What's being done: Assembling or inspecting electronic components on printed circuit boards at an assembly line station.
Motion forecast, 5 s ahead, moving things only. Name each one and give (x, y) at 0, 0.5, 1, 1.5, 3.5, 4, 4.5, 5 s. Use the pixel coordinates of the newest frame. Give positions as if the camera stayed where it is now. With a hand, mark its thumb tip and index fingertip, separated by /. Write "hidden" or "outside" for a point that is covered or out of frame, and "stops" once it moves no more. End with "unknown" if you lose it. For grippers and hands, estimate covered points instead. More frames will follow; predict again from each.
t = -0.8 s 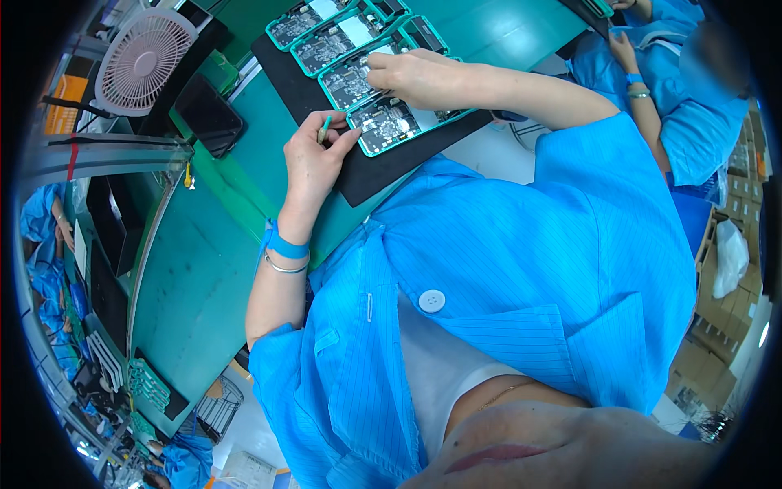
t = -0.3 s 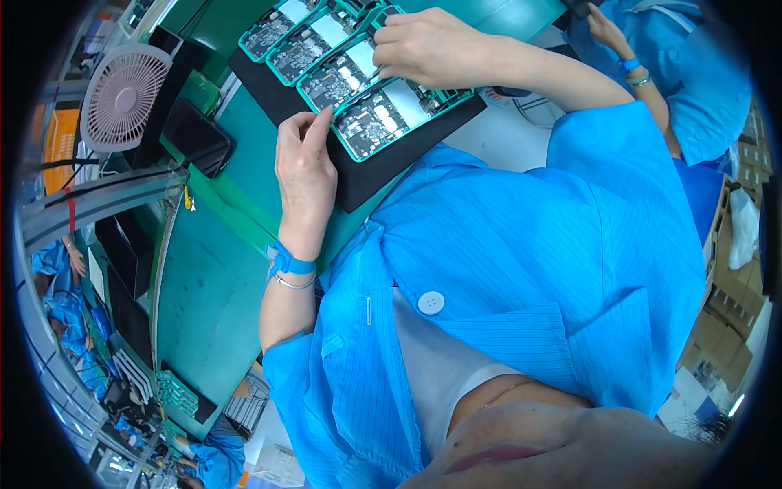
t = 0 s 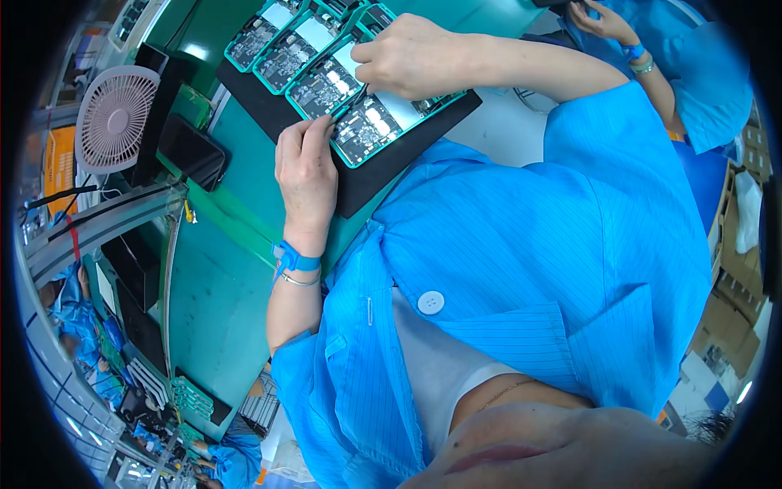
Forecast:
thin dark tweezers: (354, 99) (355, 100) (354, 100) (353, 105) (313, 69) stops
right hand: (378, 85)/(378, 74) (374, 87)/(364, 75) (373, 82)/(362, 73) (373, 89)/(358, 79) (327, 51)/(328, 41) (326, 51)/(326, 41) stops

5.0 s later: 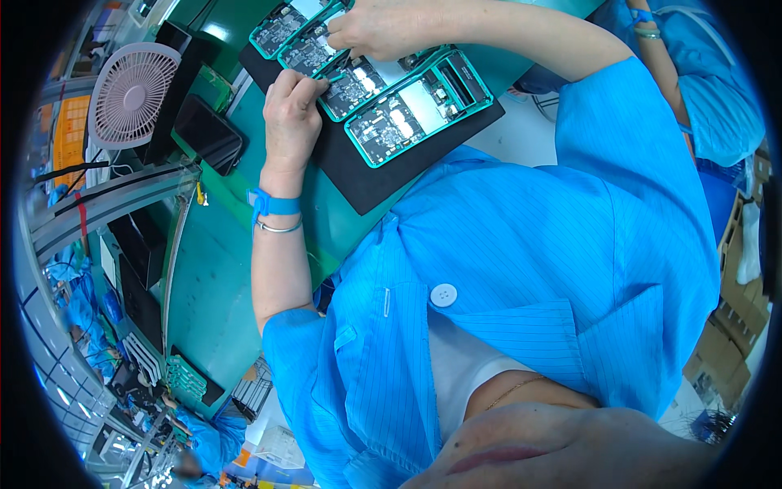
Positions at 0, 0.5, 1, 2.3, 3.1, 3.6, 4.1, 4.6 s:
small teal plastic pry tool: (332, 79) (290, 47) hidden hidden (258, 23) hidden hidden hidden
thin dark tweezers: (341, 62) (306, 29) (306, 33) (303, 38) (274, 13) stops
left hand: (316, 91)/(321, 86) (282, 56)/(282, 53) (288, 57)/(291, 53) (286, 60)/(289, 55) (248, 31)/(247, 27) (257, 34)/(257, 28) (260, 39)/(261, 32) unknown
right hand: (355, 48)/(352, 39) (322, 11)/(324, 4) (322, 17)/(327, 9) (323, 21)/(319, 13) (289, 2)/outside stops

